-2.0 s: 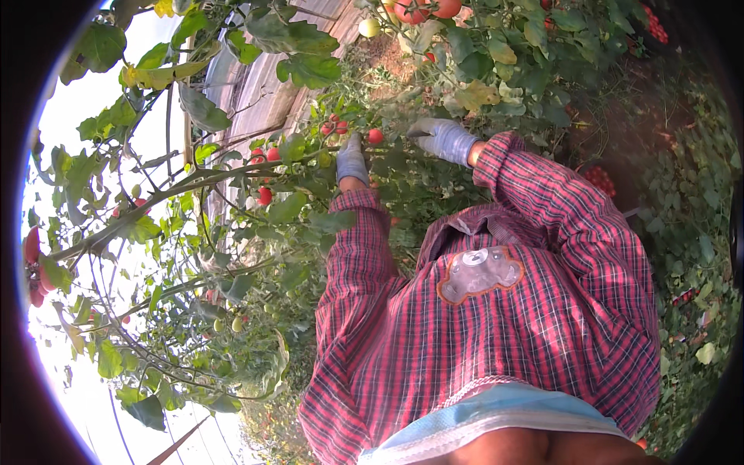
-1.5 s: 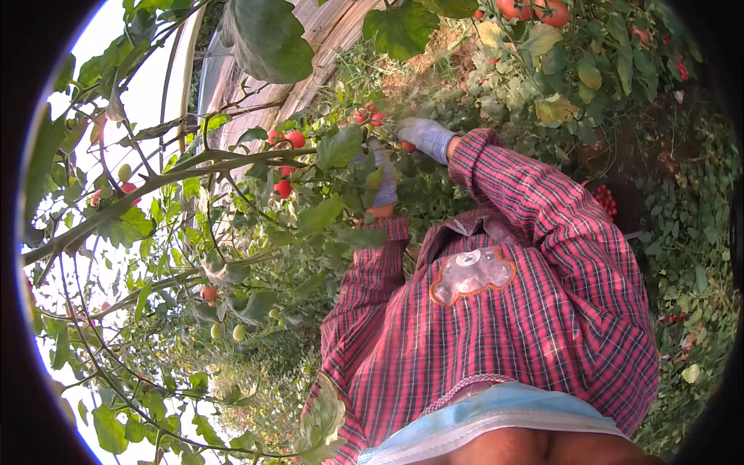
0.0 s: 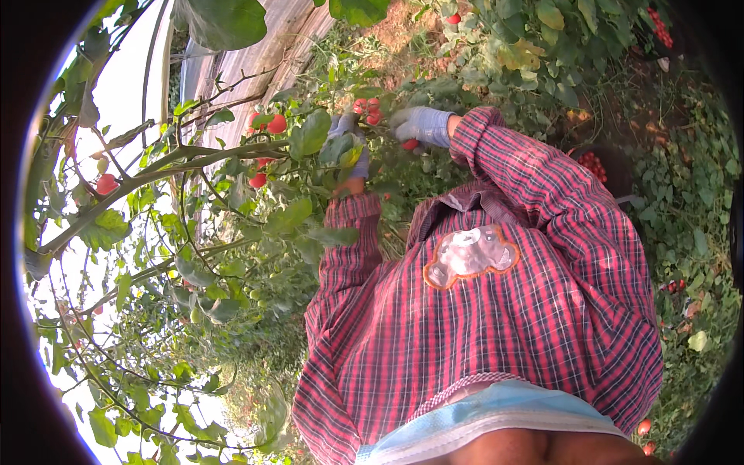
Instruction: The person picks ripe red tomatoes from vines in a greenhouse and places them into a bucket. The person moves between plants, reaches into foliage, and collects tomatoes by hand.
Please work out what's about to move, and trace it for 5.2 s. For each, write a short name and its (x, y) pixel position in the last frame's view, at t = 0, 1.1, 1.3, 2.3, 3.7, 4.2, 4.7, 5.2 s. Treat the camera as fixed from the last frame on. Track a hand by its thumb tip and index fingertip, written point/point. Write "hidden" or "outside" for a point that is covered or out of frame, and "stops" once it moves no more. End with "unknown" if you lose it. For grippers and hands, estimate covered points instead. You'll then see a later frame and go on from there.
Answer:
handful of red tomatoes: (409, 143) (416, 146) (407, 149) hidden (390, 114) (397, 112) (425, 144) (583, 173)
left hand: (359, 130)/(359, 120) (377, 129)/(378, 121) (373, 128)/(374, 120) (372, 116)/(374, 111) (370, 122)/(371, 117) (375, 123)/(376, 119) (370, 124)/(372, 113) (381, 129)/(367, 110)
right hand: (395, 136)/(389, 131) (422, 154)/(410, 146) (406, 142)/(405, 144) (403, 102)/(393, 91) (384, 121)/(377, 102) (411, 124)/(399, 110) (430, 147)/(413, 141) (576, 160)/(573, 156)

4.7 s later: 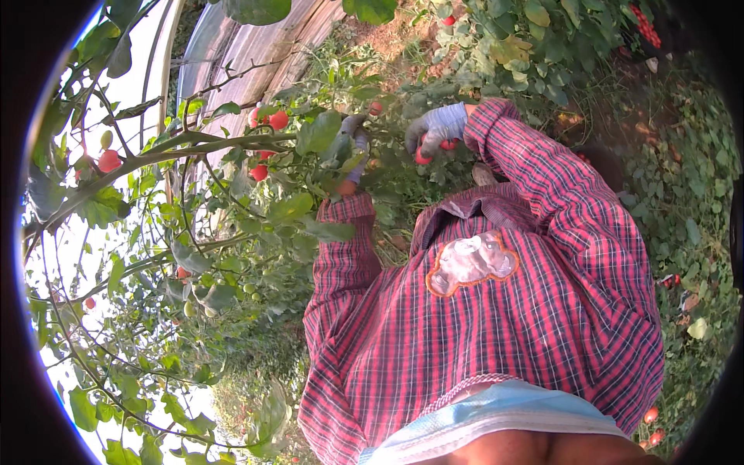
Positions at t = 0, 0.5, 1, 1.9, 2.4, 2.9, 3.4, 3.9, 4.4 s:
dark bucket of tomatoes: (600, 164) (600, 164) (549, 178) hidden hidden hidden hidden hidden hidden
handful of red tomatoes: (431, 150) (572, 176) hidden hidden hidden hidden hidden hidden hidden
cluster of red tomatoes: (269, 123) (269, 123) (269, 123) (269, 123) (269, 123) (269, 123) (269, 123) (304, 137) (309, 156)
left hand: (364, 127)/(366, 117) (374, 132)/(360, 113) (410, 176)/(411, 165) (282, 105)/(277, 100) (328, 80)/(317, 68) (342, 69)/(337, 55) (378, 51)/(372, 19) (381, 52)/(365, 32) (385, 55)/(366, 37)
right hand: (423, 150)/(406, 144) (566, 162)/(562, 158) (556, 150)/(557, 149) (441, 161)/(428, 155) (314, 117)/(302, 115) (396, 19)/(382, 16) (424, 41)/(399, 44) (420, 43)/(404, 46) (437, 40)/(413, 41)

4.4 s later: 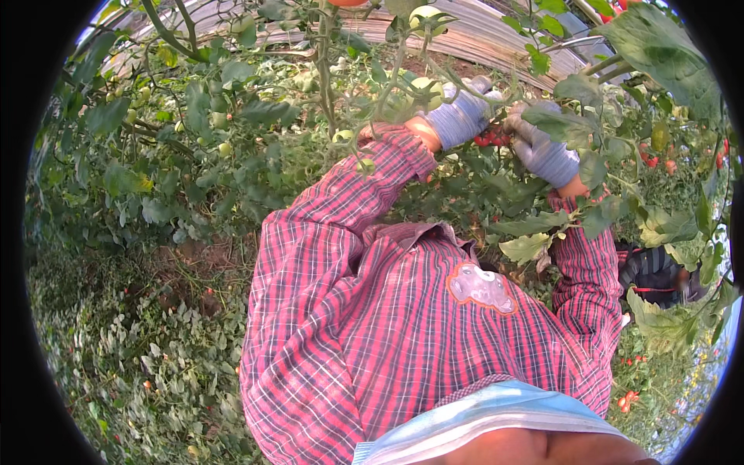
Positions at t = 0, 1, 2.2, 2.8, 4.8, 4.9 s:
cluster of red tomatoes: (489, 122) (487, 109) (476, 105) (486, 107) (467, 96) (464, 95)
left hand: (488, 115)/(496, 97) (485, 102)/(490, 86) (482, 115)/(487, 102) (486, 104)/(488, 95) (479, 109)/(467, 96) (476, 106)/(462, 91)
right hand: (519, 141)/(509, 128) (502, 127)/(502, 114) (501, 129)/(500, 112) (509, 130)/(505, 109) (507, 135)/(505, 119) (501, 138)/(500, 122)

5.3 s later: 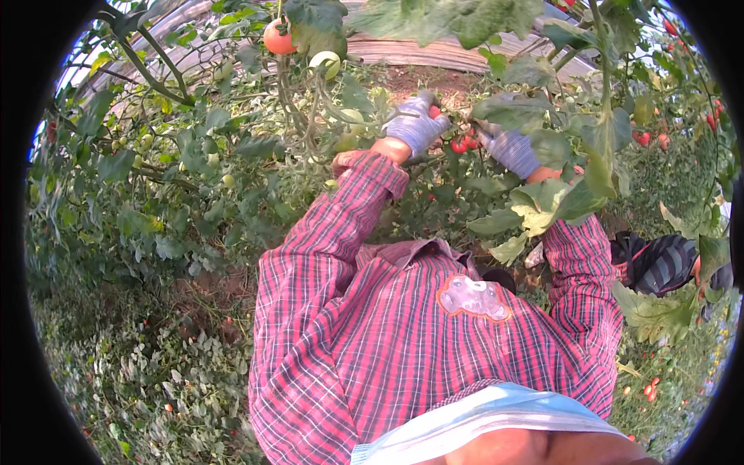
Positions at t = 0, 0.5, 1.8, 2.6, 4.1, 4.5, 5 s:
cluster of red tomatoes: (434, 112) (425, 150) (439, 145) (438, 125) (461, 224) (462, 242) (463, 226)
left hand: (444, 118)/(433, 105) (442, 129)/(443, 134) (435, 113)/(453, 132) (445, 124)/(432, 128) (463, 233)/(468, 209) (472, 222)/(475, 207) (474, 211)/(476, 198)
right hand: (489, 137)/(482, 123) (478, 119)/(473, 104) (469, 137)/(454, 114) (466, 138)/(465, 109) (474, 210)/(450, 208) (485, 224)/(462, 219) (471, 205)/(454, 200)

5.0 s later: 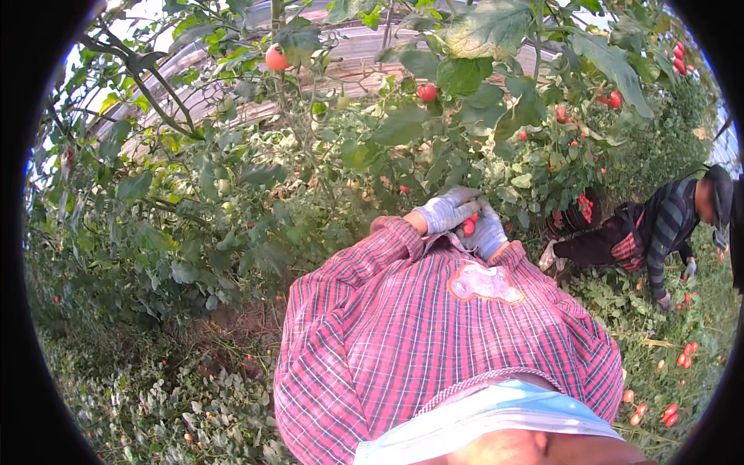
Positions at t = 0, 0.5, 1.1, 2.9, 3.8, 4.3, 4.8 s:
dark bucket of tomatoes: (518, 285) (518, 285) (518, 285) (518, 285) (508, 286) (527, 269) hidden
cluster of red tomatoes: (470, 223) (486, 254) (508, 321) hidden hidden hidden hidden
few ripe red tomatoes: (427, 92) (427, 92) (427, 92) (413, 180) (505, 129) (439, 68) (365, 21)
left hand: (477, 206)/(478, 194) (392, 139)/(399, 144) (356, 98)/(353, 92) (401, 156)/(403, 169) (516, 104)/(504, 89) (503, 145)/(504, 139) (267, 6)/outside
right hand: (475, 203)/(459, 200) (506, 247)/(489, 243) (522, 323)/(517, 319) (484, 283)/(482, 281) (512, 271)/(508, 271) (575, 135)/(560, 121) (559, 153)/(551, 145)

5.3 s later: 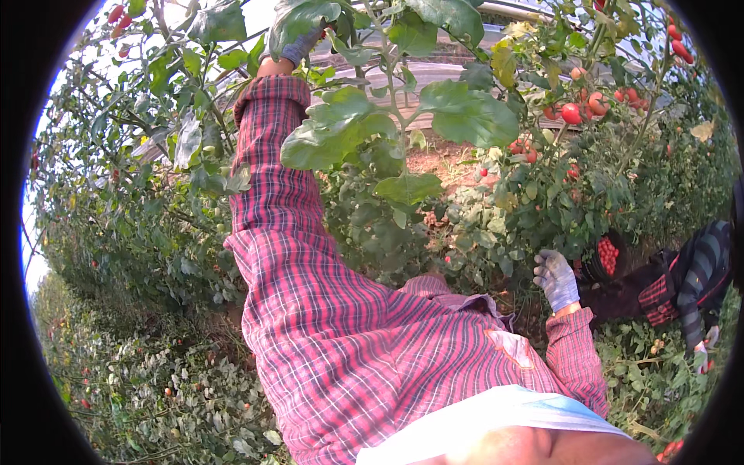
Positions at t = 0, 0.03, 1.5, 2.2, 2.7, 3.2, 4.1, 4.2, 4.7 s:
few ripe red tomatoes: (330, 29) (327, 27) (332, 49) hidden hidden hidden (346, 40) (358, 27) (430, 63)
left hand: (311, 6)/outside (311, 6)/outside (354, 54)/(345, 31) (375, 42)/(357, 37) (383, 43)/(373, 32) (374, 43)/(366, 33) (362, 26)/(353, 4) (368, 13)/outside (410, 41)/(426, 38)
right hand: (550, 259)/(545, 252) (549, 260)/(544, 254) outside outside outside unknown

